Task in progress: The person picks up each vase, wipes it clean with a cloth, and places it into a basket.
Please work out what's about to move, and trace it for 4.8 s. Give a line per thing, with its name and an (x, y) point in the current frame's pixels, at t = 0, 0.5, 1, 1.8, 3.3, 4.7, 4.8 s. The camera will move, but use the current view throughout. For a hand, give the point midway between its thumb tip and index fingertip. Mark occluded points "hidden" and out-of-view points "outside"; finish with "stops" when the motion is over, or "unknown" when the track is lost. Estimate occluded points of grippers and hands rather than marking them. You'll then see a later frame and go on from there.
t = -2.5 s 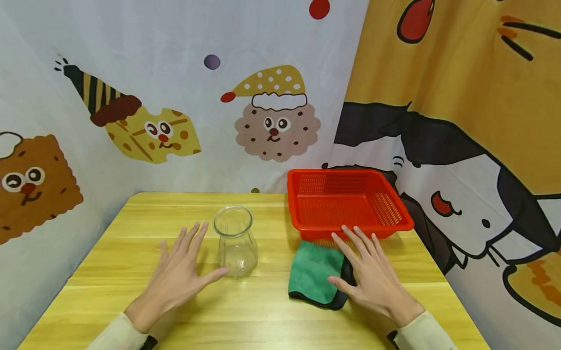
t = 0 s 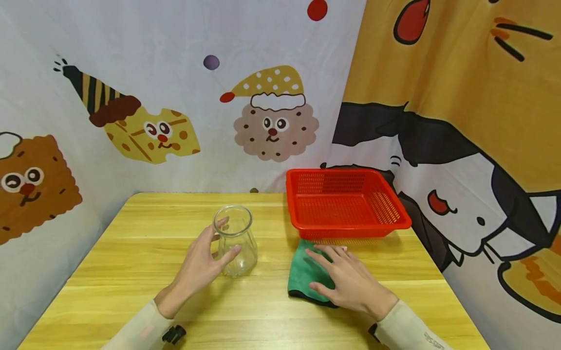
clear glass vase: (235, 242) (235, 242) (235, 242) (236, 243) (237, 244) (250, 251) (252, 252)
green cloth with black trim: (310, 274) (310, 274) (310, 274) (311, 271) (310, 264) (286, 250) (284, 251)
left hand: (235, 234) (235, 235) (235, 236) (235, 236) (237, 236) (251, 239) (252, 240)
right hand: (309, 268) (305, 269) (307, 271) (309, 270) (313, 260) (286, 237) (284, 238)

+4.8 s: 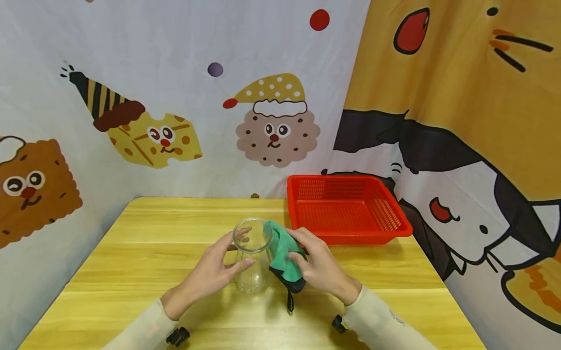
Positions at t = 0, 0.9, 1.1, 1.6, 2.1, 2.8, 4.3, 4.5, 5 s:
green cloth with black trim: (285, 256) (278, 264) (278, 264) (278, 266) (279, 272) (283, 276) (284, 282) (283, 282) (281, 278)
right hand: (285, 244) (274, 252) (274, 254) (274, 259) (277, 261) (279, 268) (277, 275) (276, 276) (275, 270)

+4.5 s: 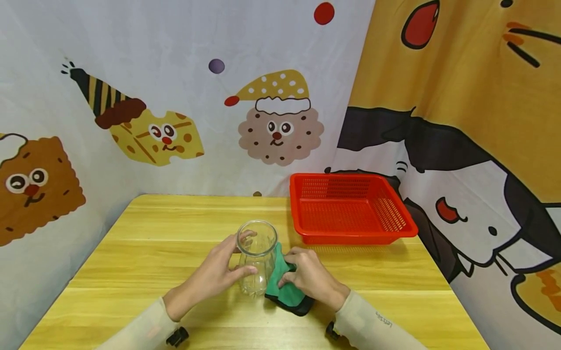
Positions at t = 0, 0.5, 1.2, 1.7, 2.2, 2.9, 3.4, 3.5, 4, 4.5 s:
green cloth with black trim: (285, 282) (282, 278) (281, 271) (281, 267) (280, 267) (281, 271) (283, 274) (284, 276) (288, 282) (289, 283)
right hand: (278, 276) (276, 270) (276, 260) (278, 254) (276, 253) (277, 263) (280, 268) (280, 269) (285, 278) (285, 280)

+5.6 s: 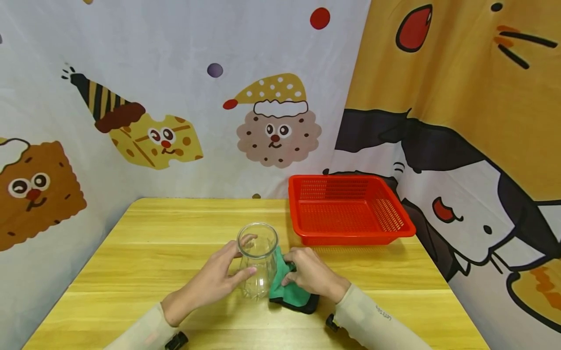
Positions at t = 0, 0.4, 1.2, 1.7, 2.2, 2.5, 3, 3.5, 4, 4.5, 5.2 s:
green cloth with black trim: (288, 283) (289, 283) (289, 284) (287, 281) (286, 280) (285, 279) (284, 274) (283, 270) stops
right hand: (280, 279) (281, 277) (281, 276) (280, 274) (279, 269) (279, 267) (278, 262) (278, 257) (279, 254) (278, 255) (277, 258)

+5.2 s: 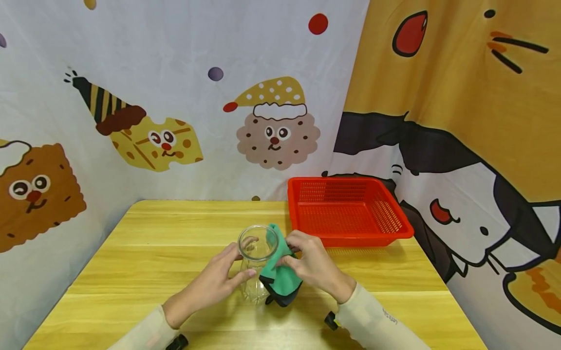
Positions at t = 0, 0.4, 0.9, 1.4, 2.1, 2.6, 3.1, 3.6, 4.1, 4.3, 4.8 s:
green cloth with black trim: (280, 268) (280, 269) (281, 273) (282, 278) (285, 283) stops
right hand: (276, 259) (276, 261) (276, 265) (280, 271) (285, 279) (285, 283) (285, 284) (285, 282) stops

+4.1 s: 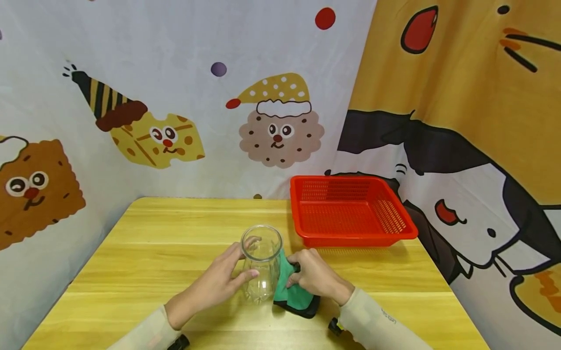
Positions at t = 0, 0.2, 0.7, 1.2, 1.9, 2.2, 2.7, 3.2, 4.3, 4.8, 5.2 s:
green cloth with black trim: (293, 287) (293, 288) (291, 286) (290, 283) (288, 277) (287, 275) (287, 272) (287, 268) (284, 268) (285, 269) (287, 274)
right hand: (292, 281) (294, 279) (291, 279) (284, 276) (281, 267) (281, 264) (282, 261) (284, 257) (282, 257) (283, 261) (283, 267)

